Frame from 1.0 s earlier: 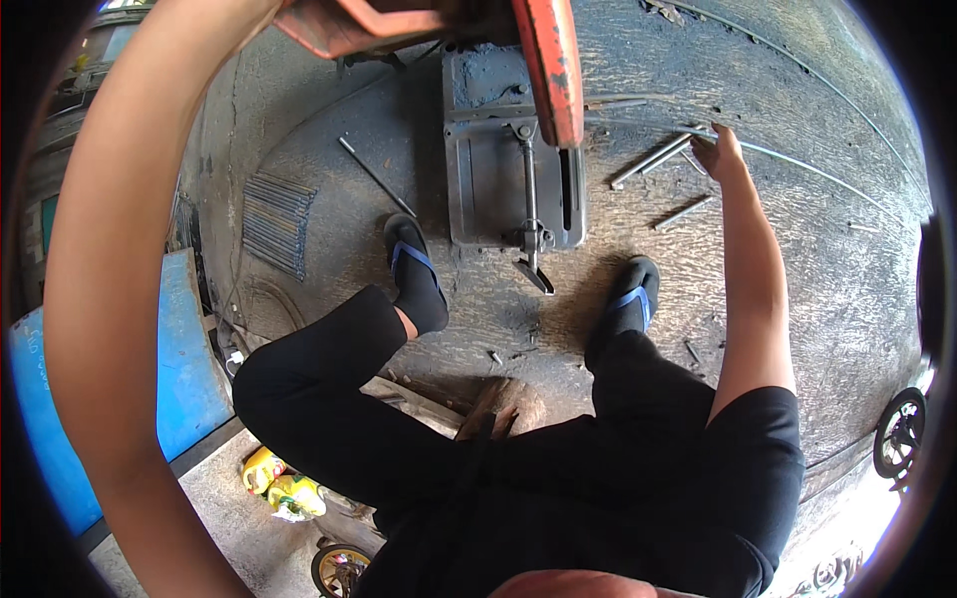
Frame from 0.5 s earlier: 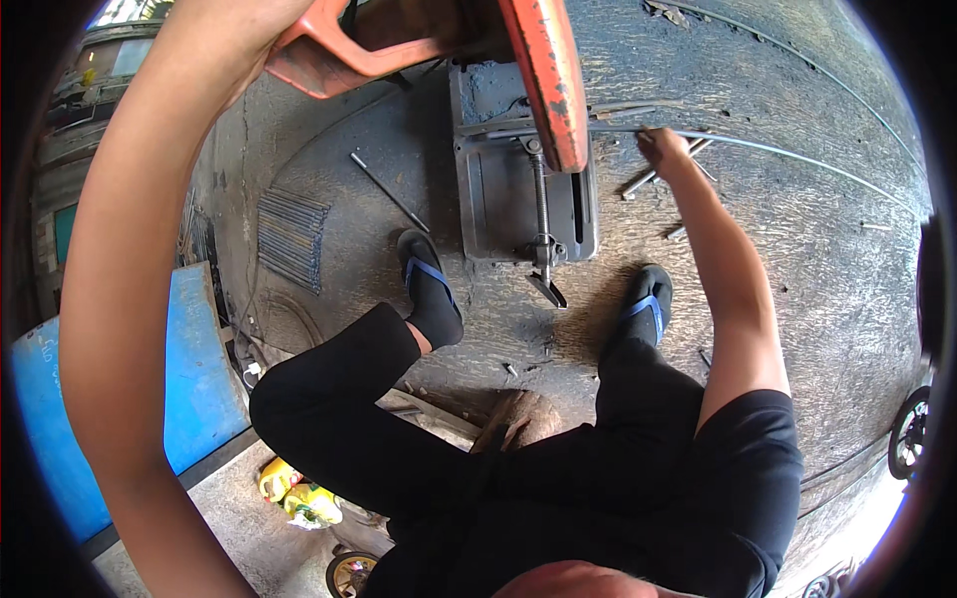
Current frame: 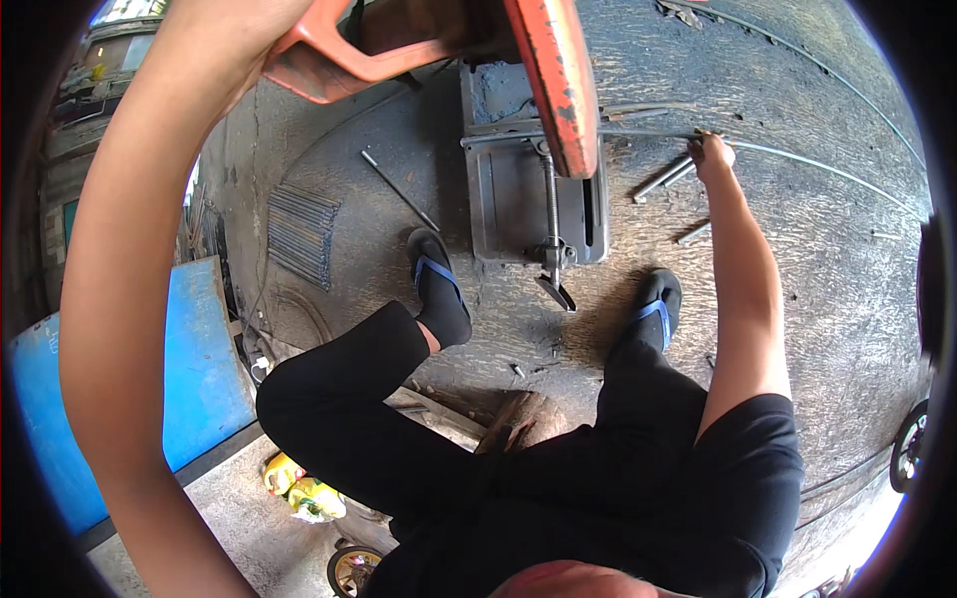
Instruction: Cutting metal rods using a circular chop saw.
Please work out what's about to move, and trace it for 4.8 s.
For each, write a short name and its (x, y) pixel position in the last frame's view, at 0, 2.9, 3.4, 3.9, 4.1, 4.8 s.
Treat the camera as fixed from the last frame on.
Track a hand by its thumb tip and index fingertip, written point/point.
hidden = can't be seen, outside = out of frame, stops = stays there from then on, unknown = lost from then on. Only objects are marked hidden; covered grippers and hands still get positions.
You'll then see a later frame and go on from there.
long thin steel rod: (733, 144) (716, 134) (715, 134) (711, 133) (709, 142) (482, 136)
orange chop saw head with handle: (516, 52) hidden hidden hidden (536, 59) (638, 17)
right hand: (697, 125)/(694, 127) (665, 124)/(658, 121) (666, 123)/(658, 120) (650, 120)/(648, 123) (632, 156)/(647, 162) (394, 229)/(395, 210)

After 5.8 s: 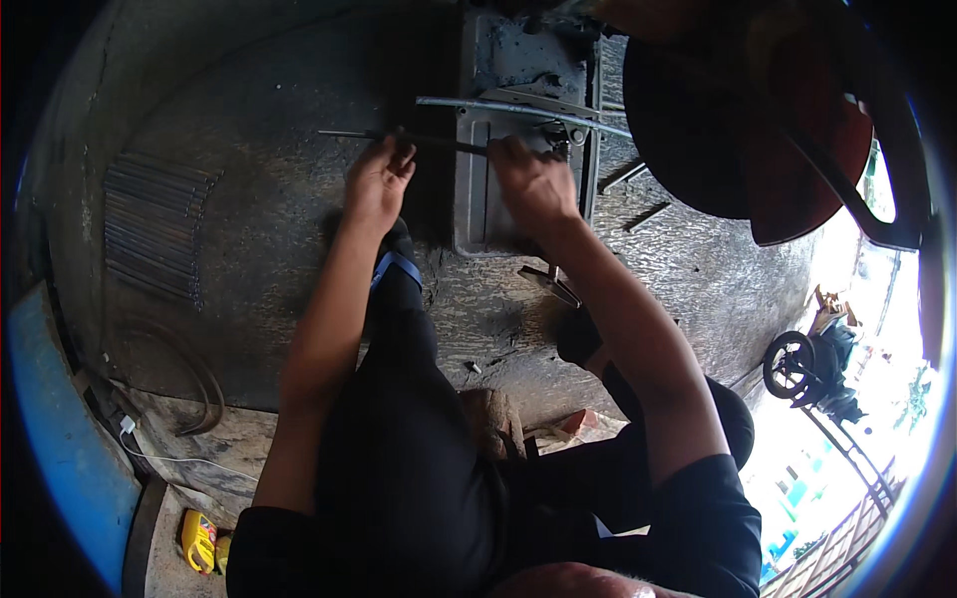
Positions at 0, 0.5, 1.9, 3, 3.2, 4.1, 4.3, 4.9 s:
long thin steel rod: (553, 115) (553, 115) (536, 111) (579, 106) (467, 123) (502, 113) (522, 113) (511, 111)
short dark steel rod: (434, 142) (506, 117) (502, 117) (554, 109) (443, 132) (478, 122) (493, 122) (483, 119)
left hand: (383, 142)/(393, 133) (490, 117)/(489, 112) (483, 111)/(482, 114) (505, 101)/(506, 111) (414, 125)/(417, 132) (461, 107)/(464, 112) (452, 113)/(453, 114) (449, 109)/(450, 111)
right hand: (508, 174)/(498, 157) (595, 154)/(587, 120) (594, 135)/(595, 126) (630, 141)/(632, 135) (571, 131)/(559, 128) (620, 134)/(609, 136) (619, 124)/(604, 127) (616, 124)/(601, 124)

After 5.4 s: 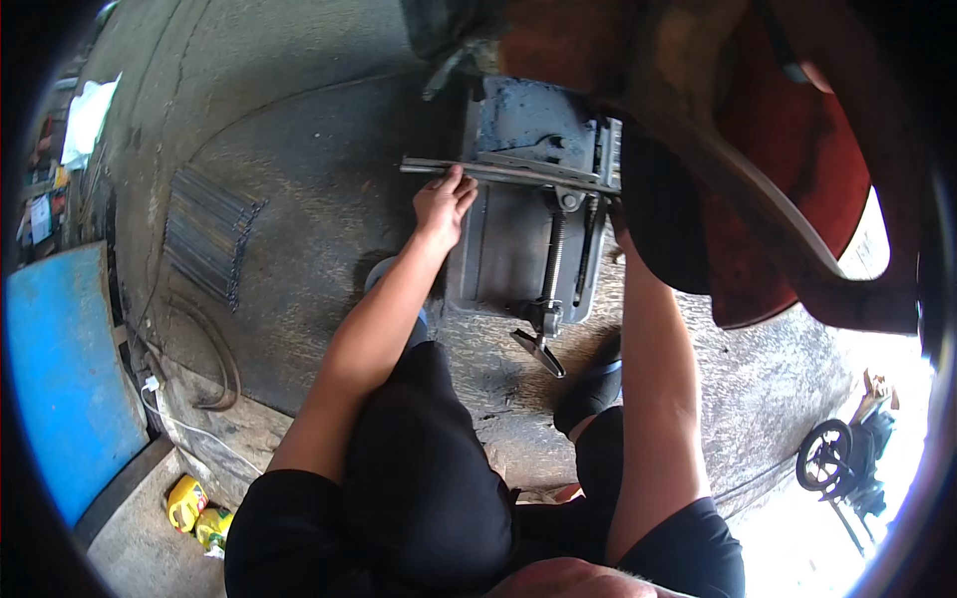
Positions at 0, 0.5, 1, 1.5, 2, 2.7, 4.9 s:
orange chop saw head with handle: (740, 157) (740, 157) (740, 157) (740, 157) (785, 184) (768, 178) (578, 327)
left hand: (462, 167)/(462, 172) (461, 166)/(462, 169) (459, 165)/(460, 168) (452, 167)/(451, 168) (459, 160)/(460, 161) (464, 160)/(461, 160) (493, 165)/(490, 153)
right hand: (652, 192)/(638, 190) (650, 191)/(637, 188) (650, 191)/(637, 187) (703, 187)/(700, 182) unknown

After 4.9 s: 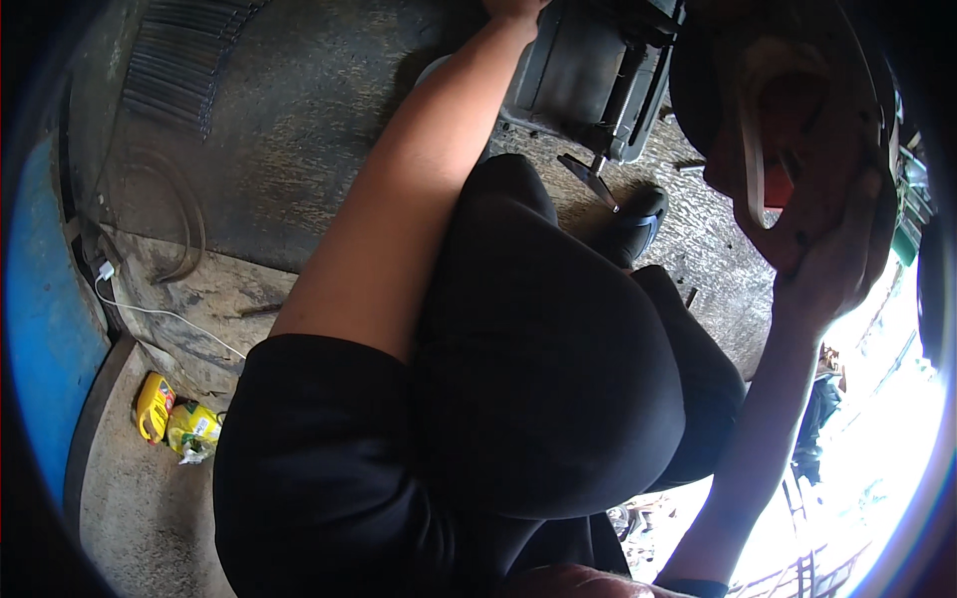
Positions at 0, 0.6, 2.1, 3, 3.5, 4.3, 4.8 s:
orange chop saw head with handle: (778, 112) (761, 99) (769, 100) (807, 96) (813, 93) (830, 85) (830, 85)
right hand: (864, 176)/(864, 146) (837, 180)/(837, 138) (839, 186)/(830, 136) unknown

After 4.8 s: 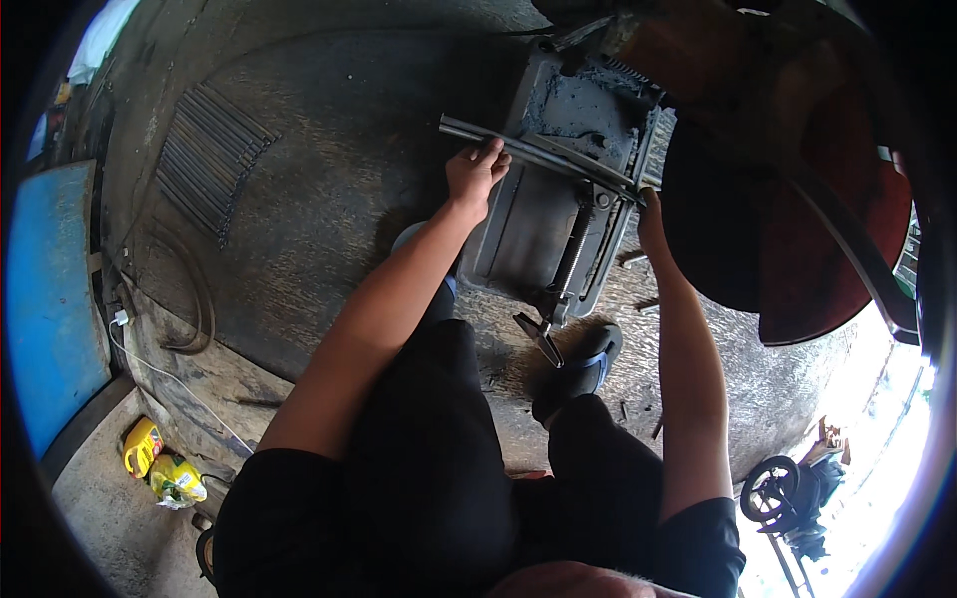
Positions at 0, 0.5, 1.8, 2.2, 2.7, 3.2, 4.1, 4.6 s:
long thin steel rod: (561, 160) (556, 160) (553, 158) (553, 159) (552, 159) (551, 158) (566, 166) (593, 175)
right hand: (643, 197)/(644, 189) (647, 196)/(646, 196) (649, 208)/(641, 198) (650, 208)/(642, 199) (649, 199)/(646, 193) (646, 210)/(641, 190) (725, 206)/(732, 187) unknown

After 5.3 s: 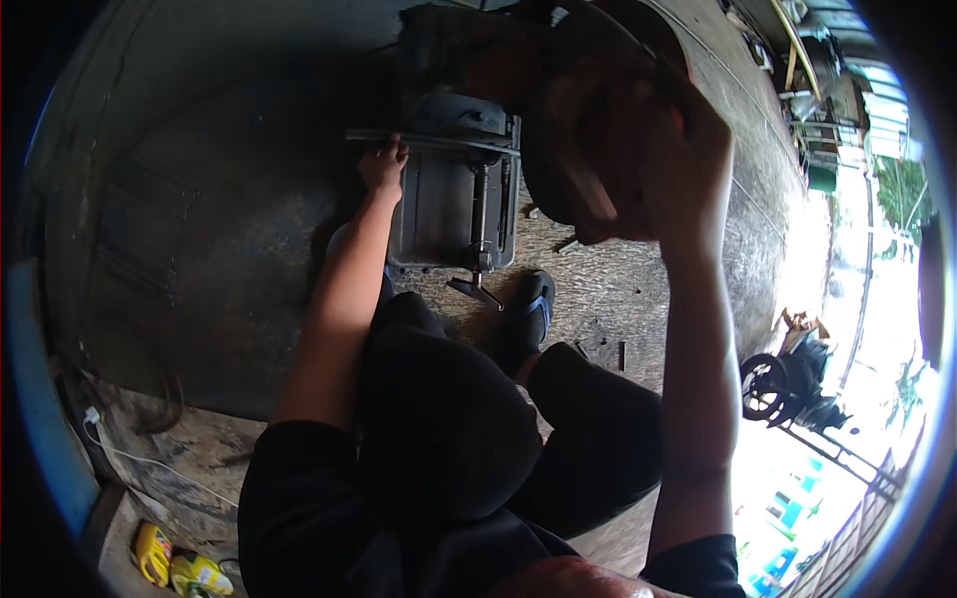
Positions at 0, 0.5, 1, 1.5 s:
short dark steel rod: (428, 144) (407, 134) (402, 134) (398, 133)
orange chop saw head with handle: (606, 127) (537, 157) (531, 167) (532, 165)
right hand: (646, 89)/(635, 62) (613, 186)/(606, 162) (600, 210)/(599, 188) (603, 210)/(601, 187)

